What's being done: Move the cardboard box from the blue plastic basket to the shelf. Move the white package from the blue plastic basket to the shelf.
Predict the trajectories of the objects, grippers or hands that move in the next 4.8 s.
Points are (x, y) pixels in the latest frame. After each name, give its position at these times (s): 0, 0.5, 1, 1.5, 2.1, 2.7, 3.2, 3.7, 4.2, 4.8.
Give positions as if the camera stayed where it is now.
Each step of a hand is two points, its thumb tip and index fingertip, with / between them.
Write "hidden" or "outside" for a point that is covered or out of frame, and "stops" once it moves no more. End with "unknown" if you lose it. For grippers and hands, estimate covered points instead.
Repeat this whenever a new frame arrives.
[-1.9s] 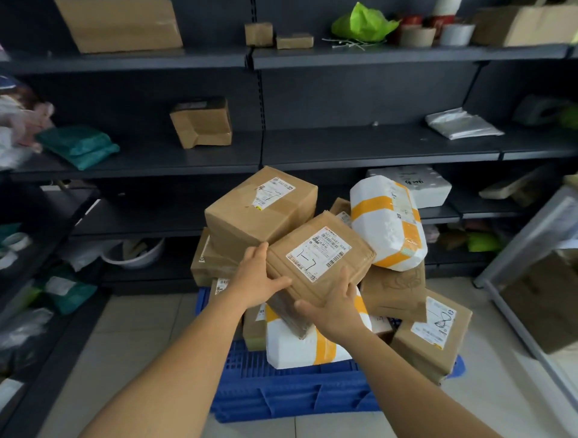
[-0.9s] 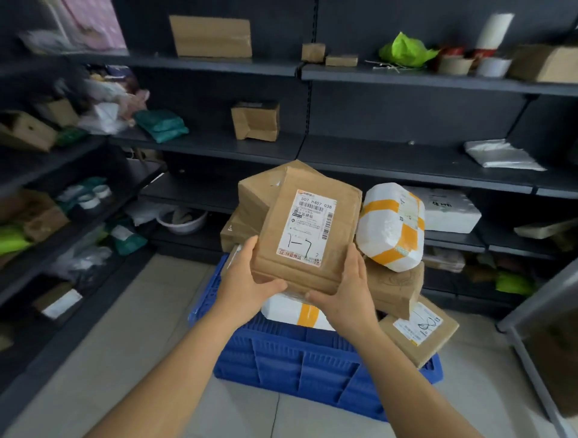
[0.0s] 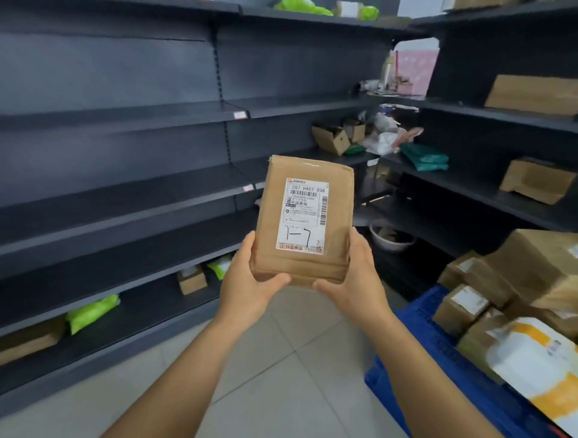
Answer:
small taped cardboard box: (304, 221) (88, 219) outside outside outside outside outside outside hidden hidden
left hand: (289, 277)/(254, 228) (54, 277)/outside outside outside outside outside outside (20, 228)/(20, 200) (131, 271)/(142, 234) (270, 319)/(291, 274)
right hand: (313, 281)/(350, 223) (89, 272)/(124, 206) outside outside outside outside outside (32, 242)/(57, 207) (146, 285)/(177, 245) (288, 346)/(334, 311)

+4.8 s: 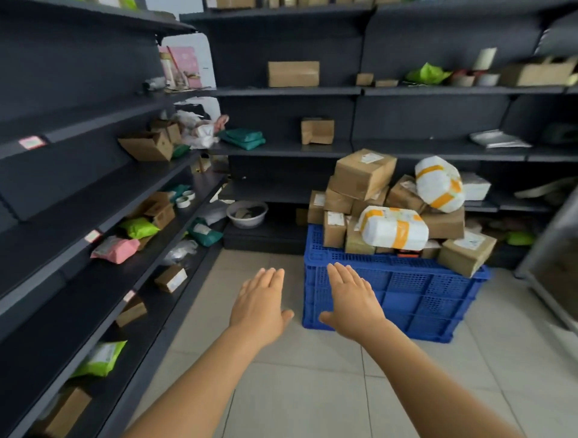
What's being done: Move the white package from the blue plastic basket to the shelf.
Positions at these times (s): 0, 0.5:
left hand: (294, 301)/(280, 256) (351, 233)/(344, 205)
right hand: (320, 307)/(330, 256) (364, 243)/(381, 212)

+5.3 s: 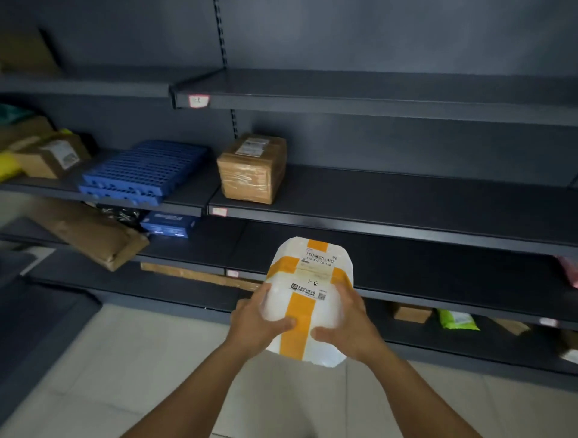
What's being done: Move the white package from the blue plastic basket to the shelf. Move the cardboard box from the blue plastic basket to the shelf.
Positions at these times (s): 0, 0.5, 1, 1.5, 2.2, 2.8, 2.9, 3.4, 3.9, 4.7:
small white package with orange tape: (309, 298) (273, 269) (271, 252) (267, 245) stops
left hand: (296, 319)/(268, 284) (271, 282)/(251, 267) (262, 266)/(252, 247) (257, 253)/(247, 235) (294, 275)/(291, 246) (404, 377)/(413, 320) (452, 431)/(466, 362) unknown
right hand: (311, 331)/(339, 279) (282, 293)/(292, 259) (277, 270)/(287, 244) (275, 258)/(285, 235) (304, 282)/(316, 247) (422, 404)/(480, 360) outside/(559, 428) unknown

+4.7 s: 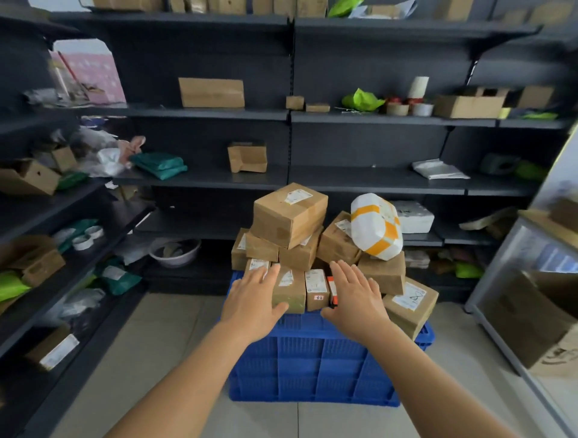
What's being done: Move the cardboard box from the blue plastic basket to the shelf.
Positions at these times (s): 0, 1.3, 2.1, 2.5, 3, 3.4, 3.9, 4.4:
large cardboard box with torn label: (290, 214) (294, 202) (288, 195) (259, 184) (178, 194) (28, 260) outside hidden
left hand: (288, 296)/(276, 256) (278, 208)/(264, 190) (273, 207)/(262, 187) (250, 204)/(229, 183) (176, 223)/(140, 201) (25, 312)/outside unknown
right hand: (321, 303)/(334, 254) (284, 215)/(311, 198) (284, 214)/(310, 193) (265, 208)/(282, 181) (197, 225)/(207, 186) (71, 300)/(79, 232) outside unknown

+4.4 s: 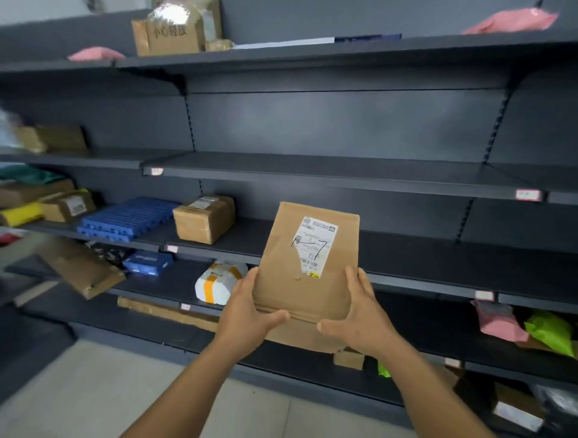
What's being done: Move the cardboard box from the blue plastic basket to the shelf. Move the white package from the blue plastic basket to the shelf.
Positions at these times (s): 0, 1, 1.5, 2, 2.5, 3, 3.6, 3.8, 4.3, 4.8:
large cardboard box with torn label: (307, 271) (256, 236) (252, 228) (253, 222) stops
left hand: (290, 312)/(257, 262) (241, 231)/(235, 218) (237, 219)/(238, 209) (256, 232)/(258, 211) (322, 279)/(333, 252) outside unknown
right hand: (319, 322)/(352, 261) (258, 235)/(270, 220) (253, 221)/(262, 211) (263, 240)/(279, 220) (323, 289)/(352, 267) outside unknown

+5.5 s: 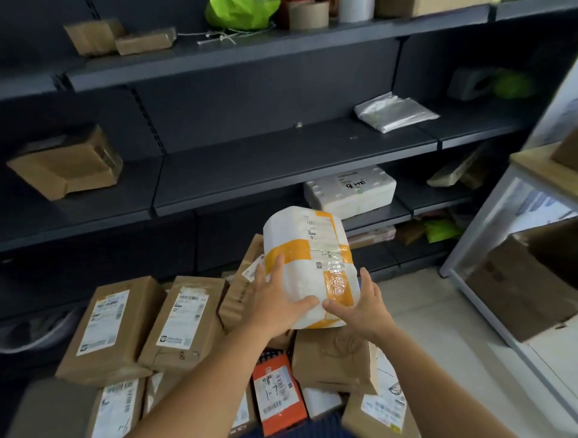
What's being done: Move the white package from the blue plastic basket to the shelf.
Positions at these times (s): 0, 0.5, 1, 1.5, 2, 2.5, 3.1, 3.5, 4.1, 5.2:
large white package with orange tape: (310, 266) (290, 261) (81, 340) hidden hidden hidden hidden hidden hidden hidden
left hand: (317, 295)/(278, 249) (292, 303)/(255, 256) outside unknown
right hand: (320, 301)/(363, 267) (303, 305)/(340, 256) (101, 427)/(158, 312) unknown

